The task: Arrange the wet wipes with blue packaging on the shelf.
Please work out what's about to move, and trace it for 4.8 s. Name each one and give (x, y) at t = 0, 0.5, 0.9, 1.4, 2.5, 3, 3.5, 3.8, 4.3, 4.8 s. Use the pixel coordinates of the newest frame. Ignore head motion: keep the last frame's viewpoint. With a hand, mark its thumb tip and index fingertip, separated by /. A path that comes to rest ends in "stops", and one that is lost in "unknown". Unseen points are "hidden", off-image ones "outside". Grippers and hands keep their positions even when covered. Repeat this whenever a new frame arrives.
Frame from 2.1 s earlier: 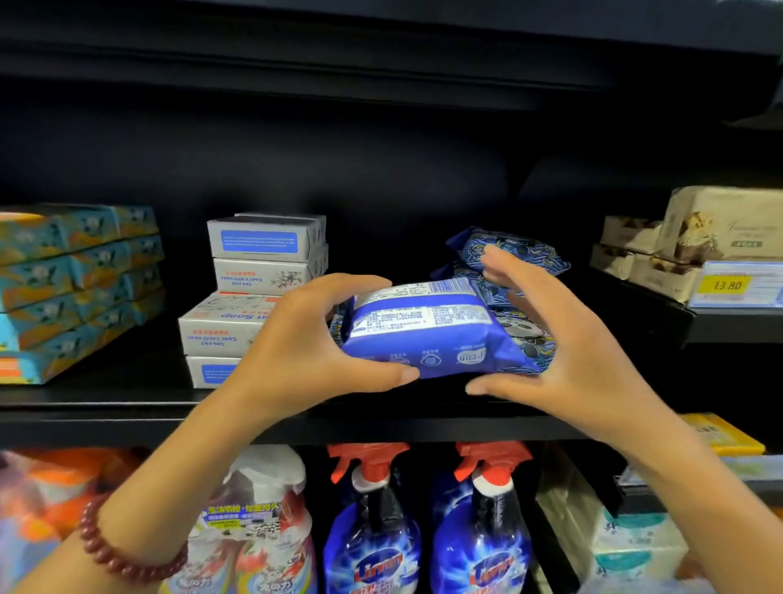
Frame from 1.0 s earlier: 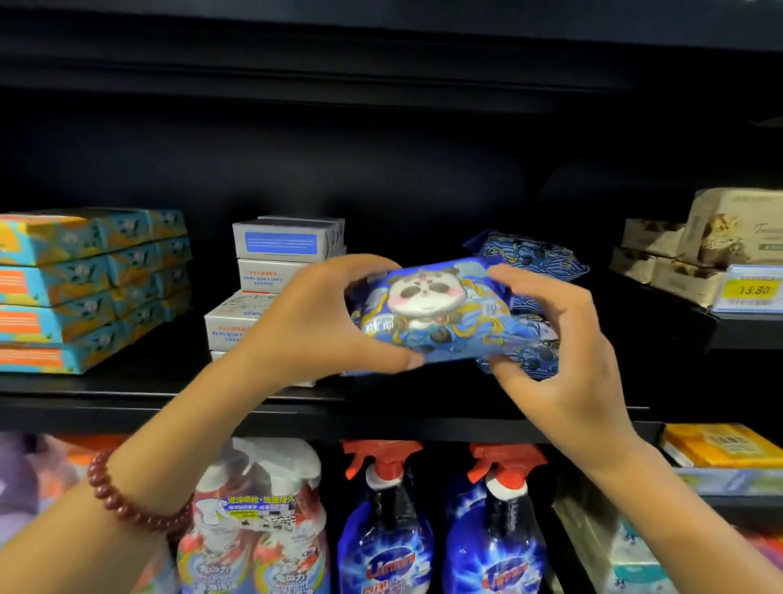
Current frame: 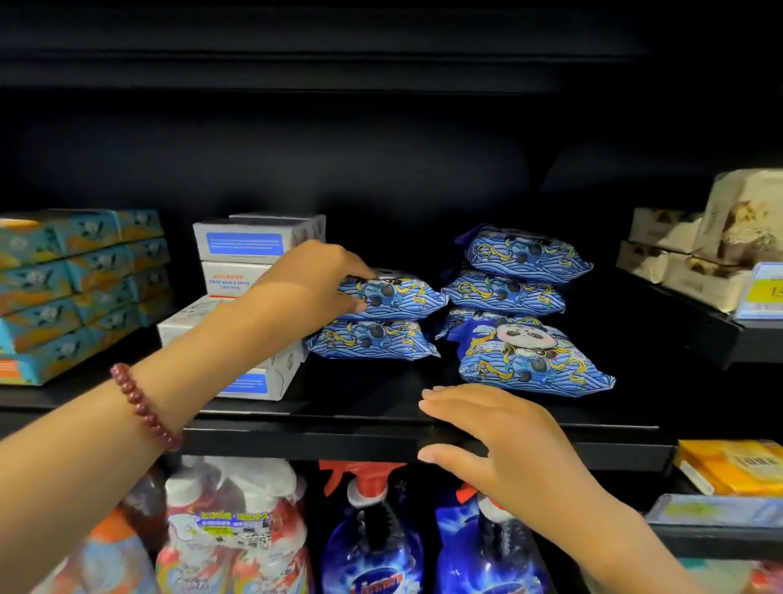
blue panda wet wipes pack: (382, 295) (358, 291) stops
blue panda wet wipes pack: (530, 356) (530, 356) (508, 363) (477, 336) (407, 373) (410, 354) (409, 381) (402, 329) (396, 240) (392, 261)
left hand: (363, 298)/(376, 266) (412, 391)/(403, 370) (402, 410)/(396, 397) (414, 324)/(420, 325) (404, 411)/(427, 345) (394, 386)/(392, 292) (387, 419)/(417, 297) (388, 373)/(404, 280) (393, 261)/(387, 200) (383, 276)/(390, 221)
right hand: (414, 454)/(413, 404) (491, 354)/(496, 303) (495, 395)/(493, 313) (470, 378)/(506, 283) (470, 364)/(474, 335) (446, 390)/(470, 256) (438, 362)/(440, 322) (462, 376)/(492, 277) (420, 450)/(417, 367) (420, 454)/(416, 382)

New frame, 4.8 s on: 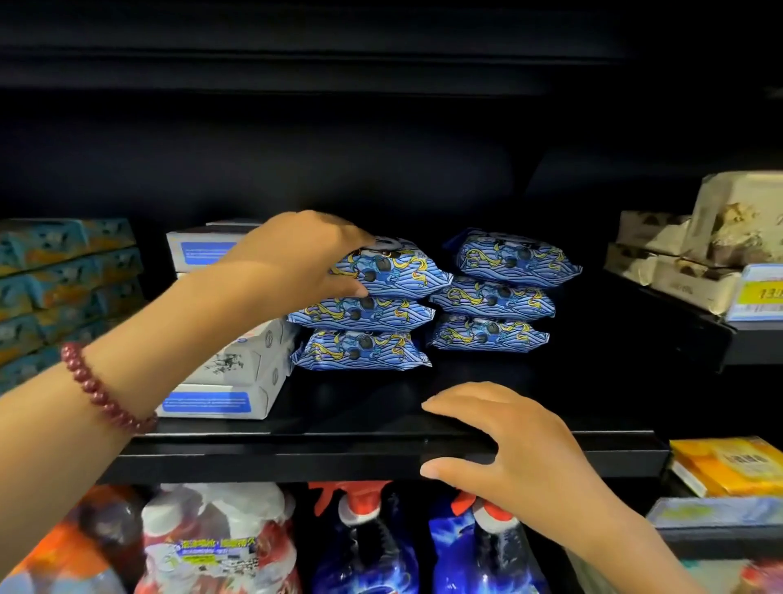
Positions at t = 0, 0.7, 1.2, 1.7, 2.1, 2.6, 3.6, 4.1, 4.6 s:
blue panda wet wipes pack: (379, 268) (362, 265) stops
blue panda wet wipes pack: (515, 260) (515, 260) (498, 265) (500, 257) (497, 317) (382, 359) (366, 375) (362, 383) (348, 408)
left hand: (370, 284)/(376, 227) (408, 409)/(394, 392) (402, 413)/(399, 394) (405, 406)/(399, 389) (398, 356)/(386, 334) (388, 361)/(374, 338) (373, 435)/(369, 322) (355, 402)/(363, 321) (363, 446)/(373, 317)
right hand: (415, 470)/(408, 394) (471, 336)/(479, 300) (478, 303)/(513, 263) (514, 281)/(525, 254) (525, 323)/(524, 308) (448, 377)/(512, 263) (475, 381)/(465, 284) (399, 391)/(418, 303) (430, 396)/(412, 363)

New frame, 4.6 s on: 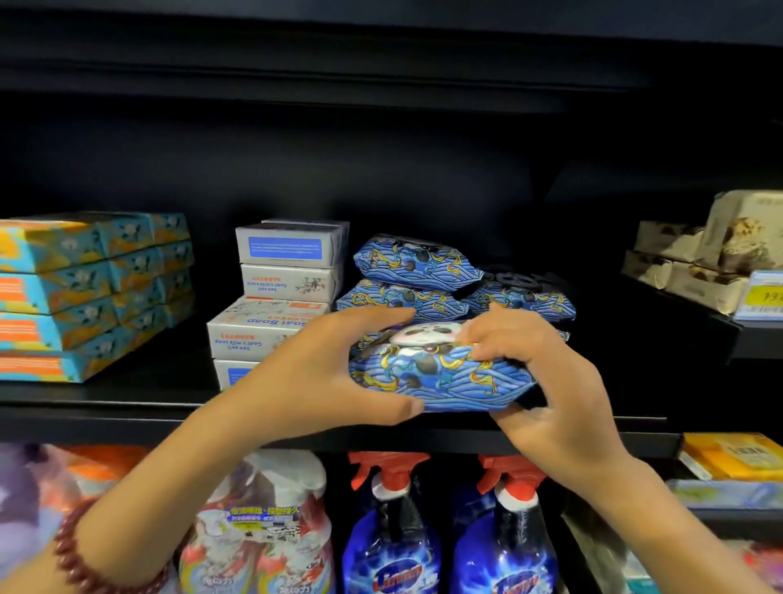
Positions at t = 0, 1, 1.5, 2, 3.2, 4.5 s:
blue panda wet wipes pack: (443, 366) (421, 370) (422, 386) stops
blue panda wet wipes pack: (519, 298) (519, 298) (519, 298) (545, 307) (507, 321) (471, 323)
left hand: (426, 412)/(425, 306) (411, 413)/(417, 358) (517, 420)/(507, 377) (545, 457)/(528, 423) (455, 335)/(439, 288) (456, 371)/(435, 258)
right hand: (474, 376)/(468, 343) (494, 440)/(472, 392) (533, 318)/(543, 276) (534, 320)/(535, 287) (498, 335)/(497, 282) (470, 329)/(503, 278)

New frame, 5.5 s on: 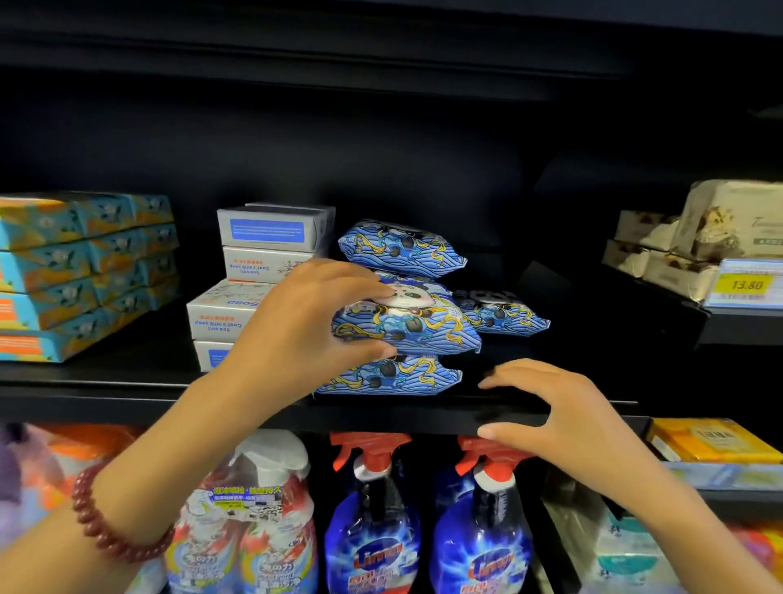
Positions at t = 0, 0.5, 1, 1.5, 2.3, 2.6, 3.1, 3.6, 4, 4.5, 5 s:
blue panda wet wipes pack: (499, 314) (499, 314) (491, 314) (511, 339) (549, 311) (536, 297) (587, 323) (601, 336) (593, 328) (624, 358) (590, 372)
left hand: (391, 350)/(391, 290) (401, 338)/(390, 282) (526, 433)/(511, 400) (531, 432)/(515, 399) (562, 305)/(530, 302) (524, 303)/(498, 280) (535, 333)/(546, 303) (555, 393)/(549, 256) (552, 396)/(553, 238) (582, 420)/(564, 299) (572, 421)/(560, 307)
right hand: (474, 434)/(472, 390) (485, 416)/(477, 379) (498, 325)/(494, 292) (498, 352)/(505, 294) (515, 354)/(557, 257) (573, 327)/(613, 211) (574, 341)/(636, 270) (699, 301)/(666, 225) (616, 340)/(619, 270) (617, 365)/(656, 314) (590, 431)/(582, 306)

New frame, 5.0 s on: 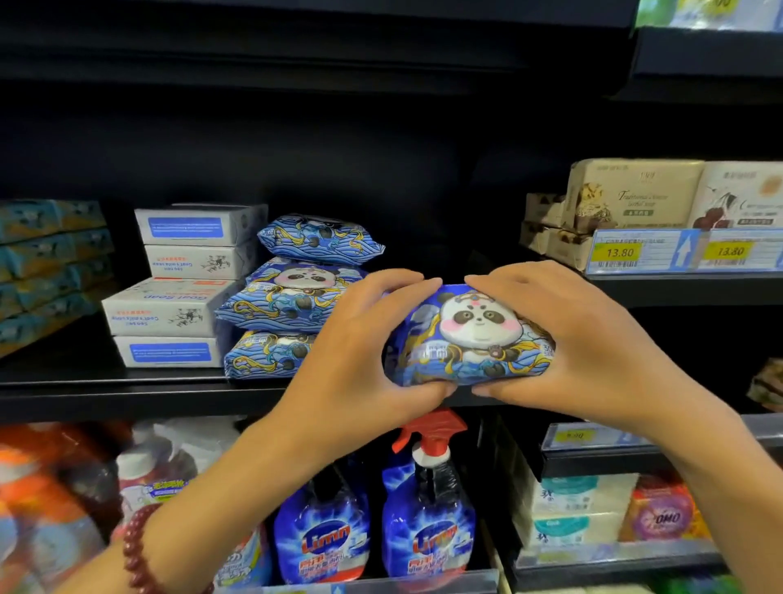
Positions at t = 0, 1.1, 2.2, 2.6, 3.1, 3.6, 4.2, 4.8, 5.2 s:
blue panda wet wipes pack: (269, 355) (269, 355) (269, 355) (269, 355) (309, 336) (302, 328) (323, 313) (466, 218) (438, 240)
blue panda wet wipes pack: (291, 296) (291, 296) (290, 295) (380, 262) (464, 281) (426, 271) (411, 273) (415, 280) (415, 280)
blue panda wet wipes pack: (471, 337) (418, 311) stops
left hand: (452, 382)/(441, 279) (390, 423)/(412, 391) (287, 392)/(289, 391) (306, 354)/(291, 302) (347, 381)/(336, 307) (337, 391)/(322, 296) (361, 377)/(340, 281) (497, 256)/(462, 198) (457, 265)/(443, 217)
right hand: (474, 391)/(466, 278) (430, 318)/(430, 286) (283, 328)/(302, 260) (361, 303)/(386, 233) (441, 315)/(469, 254) (414, 294)/(423, 243) (405, 293)/(415, 250) (426, 399)/(421, 343) (427, 403)/(420, 344)

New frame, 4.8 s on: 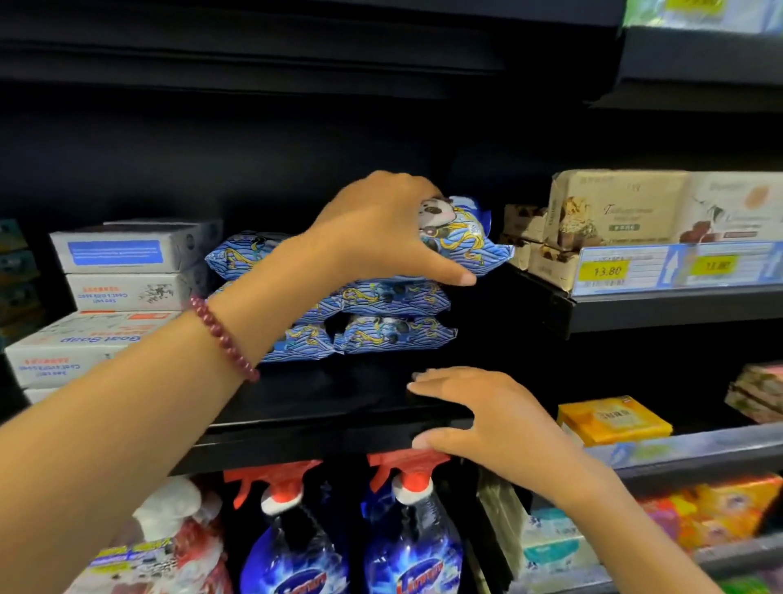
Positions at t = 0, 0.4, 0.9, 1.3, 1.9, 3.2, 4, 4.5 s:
blue panda wet wipes pack: (316, 306) (316, 306) (316, 306) (316, 306) (316, 306) (305, 299) (287, 272) (317, 270)
blue panda wet wipes pack: (251, 254) (251, 254) (251, 254) (251, 254) (251, 254) (440, 339) (399, 366) (387, 358)
blue panda wet wipes pack: (443, 239) (411, 260) (405, 256) (407, 258) (396, 259) stops
left hand: (478, 278)/(437, 211) (434, 284)/(417, 230) (412, 269)/(398, 221) (407, 266)/(391, 218) (290, 442)/(276, 425) (301, 336)/(292, 269) (290, 296)/(267, 241) (319, 303)/(303, 247)
right hand: (405, 439)/(398, 372) (406, 444)/(396, 374) (406, 443)/(396, 373) (406, 445)/(396, 376) (271, 277)/(285, 210) (435, 381)/(445, 318) (395, 399)/(386, 335) (385, 367)/(383, 320)

